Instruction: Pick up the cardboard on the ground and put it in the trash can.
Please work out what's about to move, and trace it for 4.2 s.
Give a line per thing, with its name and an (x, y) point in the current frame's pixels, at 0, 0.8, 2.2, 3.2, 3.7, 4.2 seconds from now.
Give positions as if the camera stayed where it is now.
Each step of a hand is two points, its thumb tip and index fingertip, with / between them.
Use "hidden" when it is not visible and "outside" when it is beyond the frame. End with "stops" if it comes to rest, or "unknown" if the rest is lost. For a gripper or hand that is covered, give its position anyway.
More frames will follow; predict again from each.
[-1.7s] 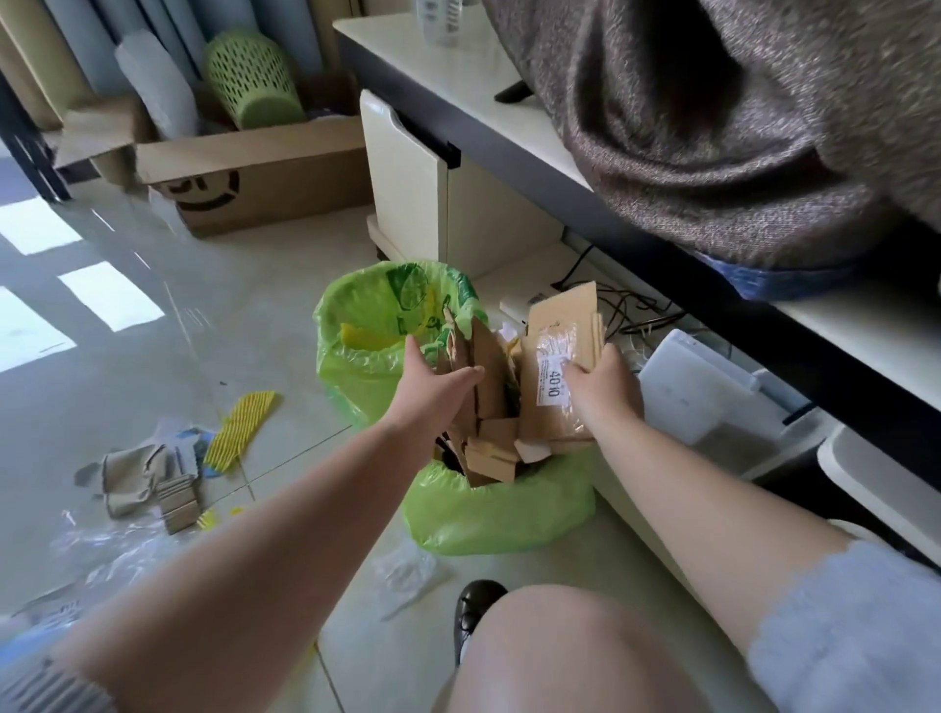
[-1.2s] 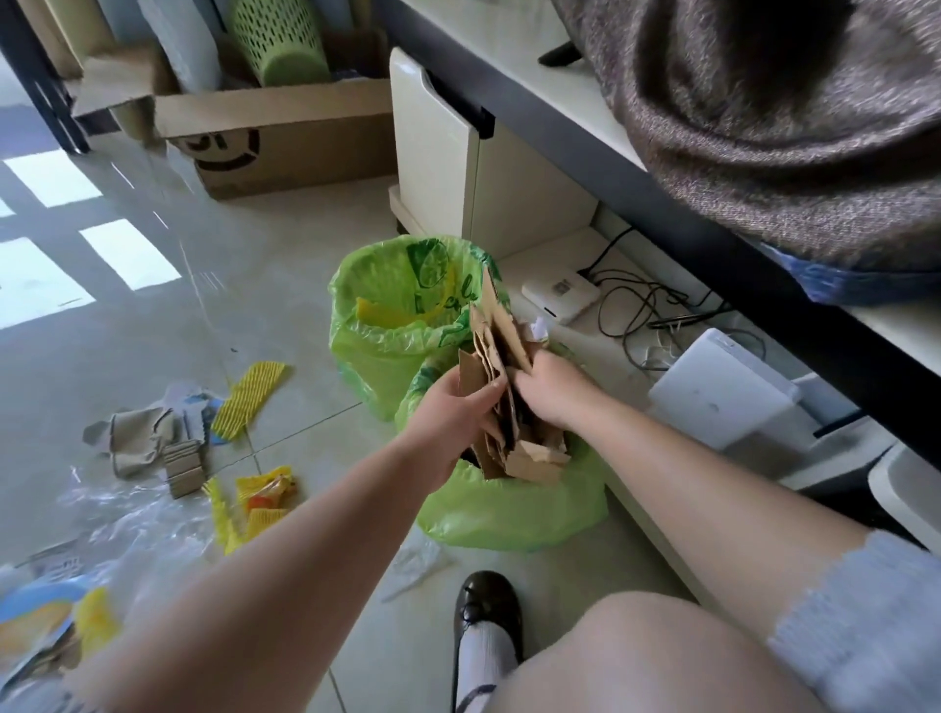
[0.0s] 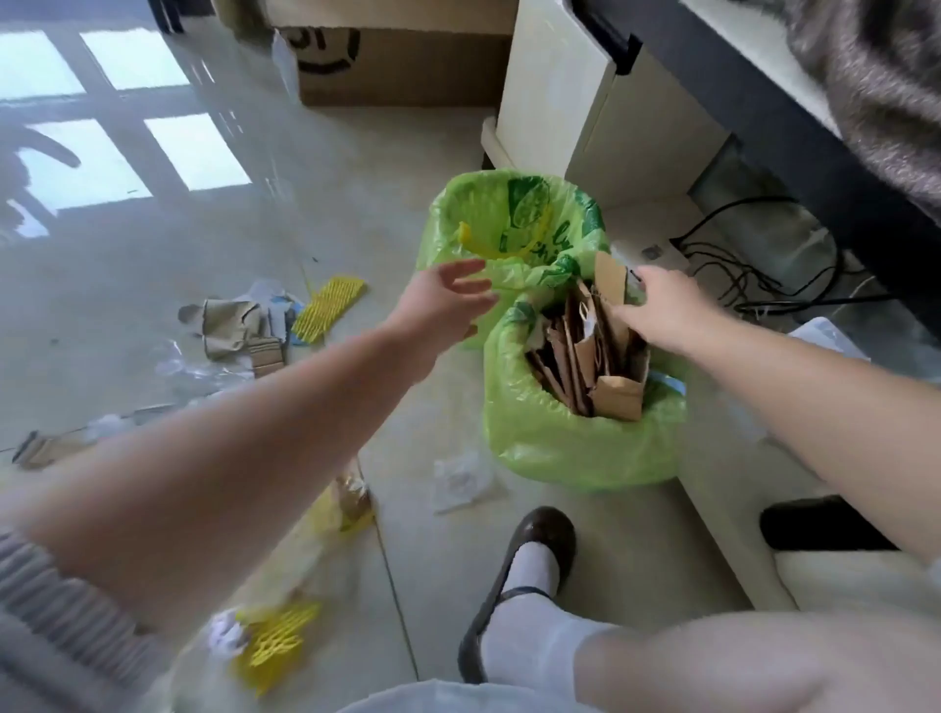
blue biscuit carton piece with brown cardboard: (127, 476) (127, 476) (70, 496) (54, 465) (47, 391) (33, 388)
folded brown and white cardboard: (238, 331) (238, 331) (216, 332) (228, 305) (237, 333) (221, 345)
left hand: (500, 297)/(487, 265) (60, 352)/(69, 336) (9, 505)/(16, 482) (0, 482)/outside (26, 416)/(26, 402) (17, 414)/(18, 405)
right hand: (610, 309)/(629, 286) (240, 336)/(260, 318) (206, 345)/(231, 336) (225, 287)/(230, 286) (224, 326)/(239, 319) (214, 349)/(218, 339)

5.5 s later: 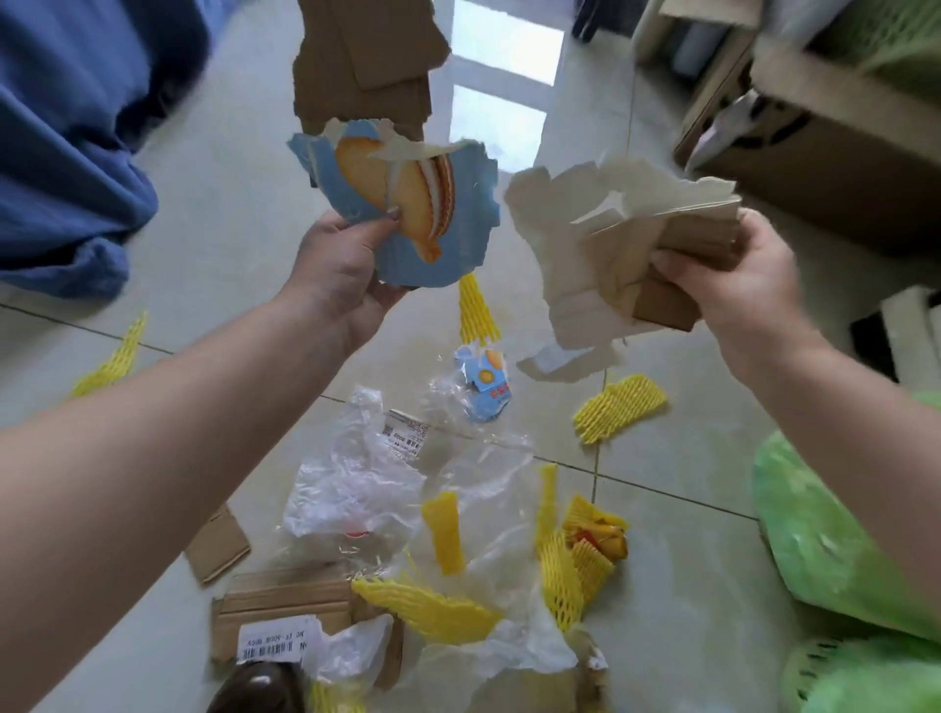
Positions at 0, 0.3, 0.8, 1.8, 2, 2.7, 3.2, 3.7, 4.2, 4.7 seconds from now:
blue biscuit carton piece with brown cardboard: (394, 154) outside outside outside outside outside outside outside outside outside
folded brown and white cardboard: (625, 253) (683, 411) outside outside outside outside outside outside outside outside
left hand: (406, 215)/(403, 195) (613, 102)/(608, 87) outside outside outside outside outside outside outside (773, 617)/(744, 569)
right hand: (651, 255)/(687, 218) (736, 408)/(737, 308) outside outside outside outside outside outside outside outside

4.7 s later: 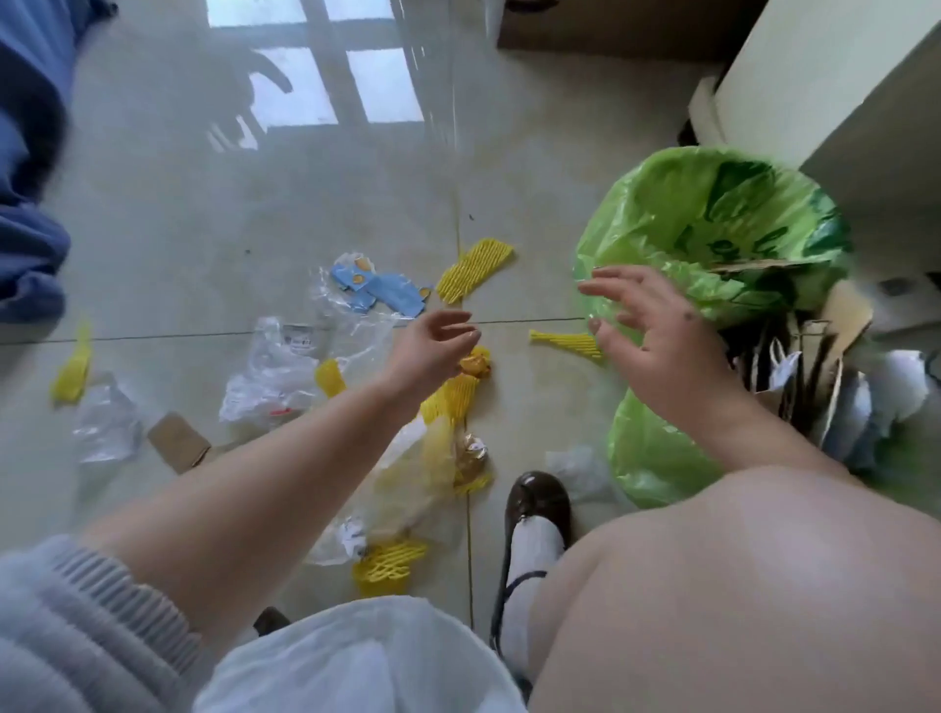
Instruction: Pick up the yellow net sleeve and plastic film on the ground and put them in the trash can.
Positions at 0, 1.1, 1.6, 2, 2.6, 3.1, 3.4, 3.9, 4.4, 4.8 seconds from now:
yellow foam net sleeve with narrow tail: (445, 400) (439, 397) (451, 332) (475, 301) (481, 277) (490, 167) outside outside (770, 143) (703, 245)
yellow net sleeve with red wrapper: (473, 365) (453, 387) (526, 353) (539, 359) (535, 357) (550, 276) (831, 101) outside (894, 122) (735, 219)
flat yellow foam net sleeve: (475, 271) (475, 271) (475, 271) (479, 256) (479, 233) (479, 65) outside hidden (823, 74) (706, 195)
clear plastic bag with red sticker: (272, 375) (272, 375) (314, 320) (390, 363) (405, 358) (420, 261) (553, 159) outside (670, 200) (637, 181)
crumpled brown tape scrap: hidden hidden (482, 353) (531, 277) stops
left hand: (478, 334)/(474, 318) (447, 415)/(436, 373) (451, 326)/(447, 319) (471, 284)/(467, 235) (470, 258)/(467, 248) (476, 138)/(458, 117) outside outside (786, 120)/(773, 89) (704, 235)/(697, 231)
right hand: (594, 318)/(579, 289) (456, 399)/(450, 367) (524, 362)/(534, 347) (557, 367)/(551, 352) (554, 369)/(541, 352) (535, 288)/(551, 276) (787, 131)/(820, 105) outside (851, 149)/(878, 119) (735, 230)/(732, 229)

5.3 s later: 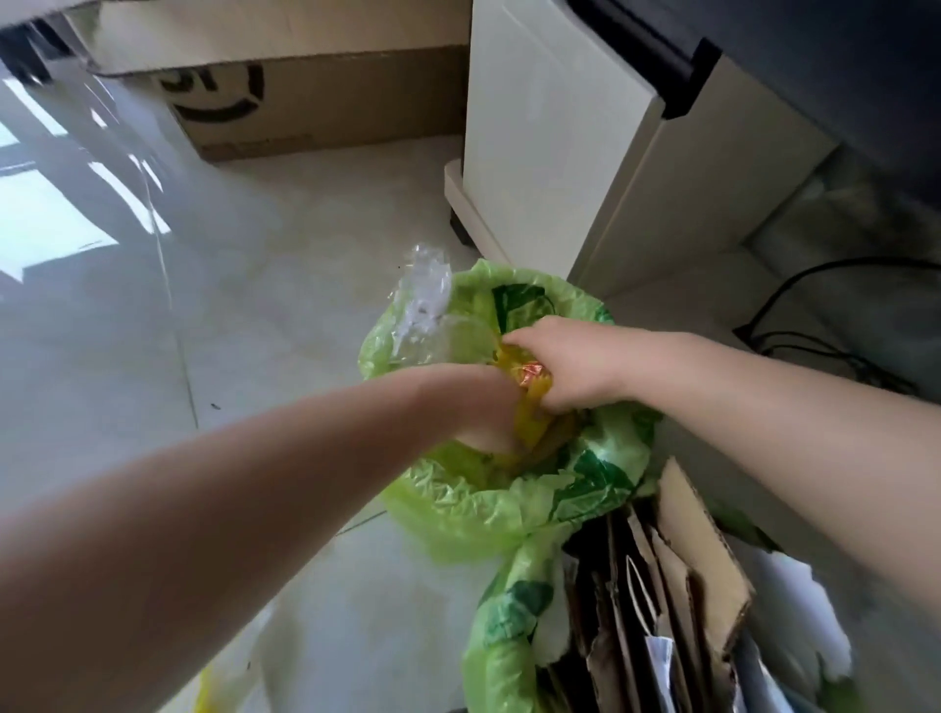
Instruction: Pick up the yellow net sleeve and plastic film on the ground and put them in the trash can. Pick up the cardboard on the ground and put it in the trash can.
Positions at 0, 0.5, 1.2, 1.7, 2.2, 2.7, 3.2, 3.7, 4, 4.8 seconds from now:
yellow net sleeve with red wrapper: (529, 378) (514, 425) (514, 425) hidden hidden hidden hidden hidden hidden hidden
clear plastic bag with red sticker: (426, 312) (458, 321) hidden hidden hidden hidden hidden hidden hidden hidden
translucent white plastic film: (241, 540) (241, 540) (241, 540) (241, 540) (249, 563) (179, 532) (177, 328) (494, 325) (500, 362) (376, 409)
left hand: (537, 432)/(523, 423) (493, 417)/(481, 300) (235, 417)/(256, 364) outside (133, 707)/(119, 611) (43, 691)/(27, 588) outside (489, 396)/(472, 276) (509, 417)/(520, 334) outside
right hand: (533, 408)/(504, 357) (517, 425)/(464, 306) (367, 339)/(321, 283) outside/(41, 705) (201, 633)/(138, 563) (92, 612)/(81, 604) (33, 457)/outside (501, 359)/(499, 366) (526, 396)/(545, 405) (86, 612)/(112, 509)

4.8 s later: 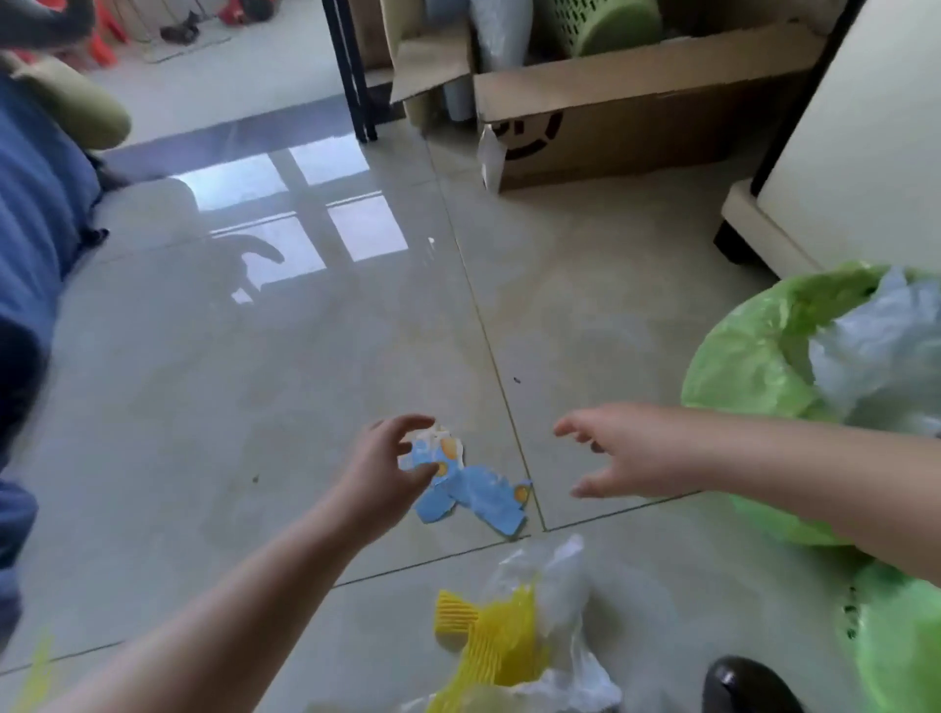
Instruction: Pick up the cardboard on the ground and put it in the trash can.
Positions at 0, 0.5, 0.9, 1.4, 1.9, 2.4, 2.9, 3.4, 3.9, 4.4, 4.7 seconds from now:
blue carton scrap with orange print: (435, 470) (435, 470) (442, 493) (446, 495) (438, 511) (428, 499) (332, 556) outside outside outside outside
plain blue carton scrap: (493, 498) (493, 498) (477, 493) (488, 507) (486, 527) (486, 521) (444, 528) (439, 711) (423, 709) outside outside
left hand: (434, 466)/(438, 420) (410, 486)/(430, 450) (435, 458)/(459, 437) (427, 480)/(435, 445) (417, 525)/(423, 463) (418, 517)/(409, 472) (330, 569)/(314, 551) outside outside outside outside
right hand: (563, 490)/(546, 425) (484, 505)/(490, 462) (478, 496)/(494, 464) (488, 517)/(503, 487) (487, 528)/(498, 510) (481, 520)/(495, 504) (436, 525)/(449, 504) outside/(433, 688) outside/(405, 688) outside outside

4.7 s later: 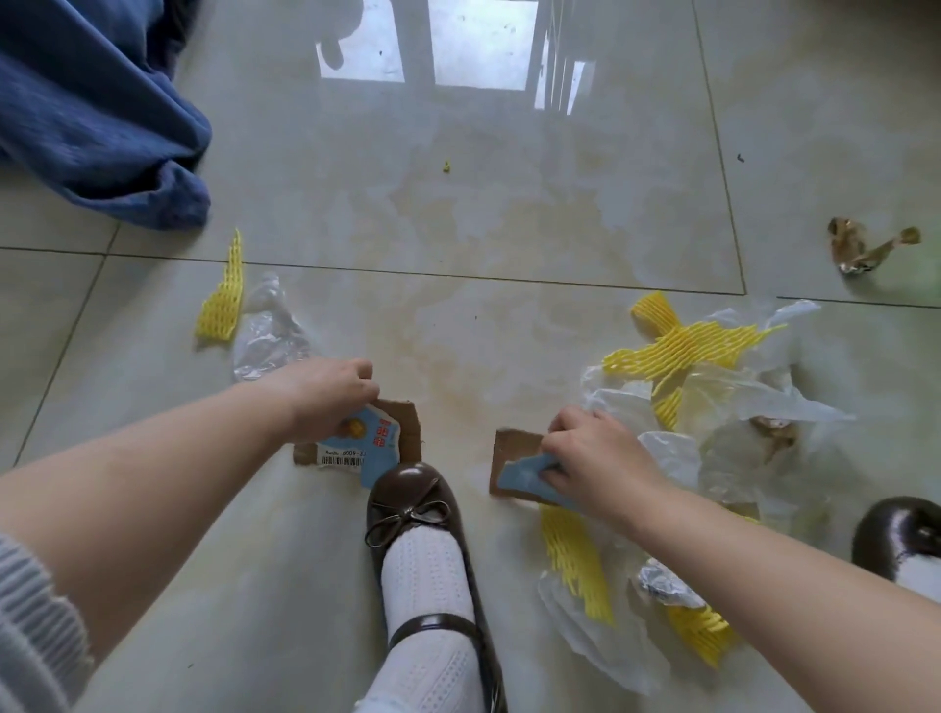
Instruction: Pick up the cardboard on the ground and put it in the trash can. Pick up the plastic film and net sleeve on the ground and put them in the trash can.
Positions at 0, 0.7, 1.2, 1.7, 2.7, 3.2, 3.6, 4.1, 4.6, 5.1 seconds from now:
blue carton scrap with orange print: (368, 438) (646, 165) hidden hidden outside hidden hidden hidden hidden hidden
plain blue carton scrap: (529, 476) outside outside outside outside outside hidden hidden hidden hidden
cardboard with barcode label: (338, 448) (655, 207) hidden hidden outside hidden hidden hidden hidden hidden
small brown cardboard rectangle: (398, 429) (799, 71) hidden hidden hidden hidden hidden hidden hidden hidden
torn brown cardboard piece: (519, 456) outside hidden hidden outside outside hidden hidden hidden hidden
large clear plastic film: (743, 426) (743, 426) (743, 426) (743, 426) (743, 426) (743, 426) (743, 426) (748, 408) (609, 451) (631, 437)
small clear plastic film scrap: hidden hidden outside outside outside outside outside (912, 504) (779, 521) (780, 502)
left hand: (357, 428)/(370, 398) (640, 178)/(619, 169) unknown
right hand: (541, 457)/(538, 447) outside unknown

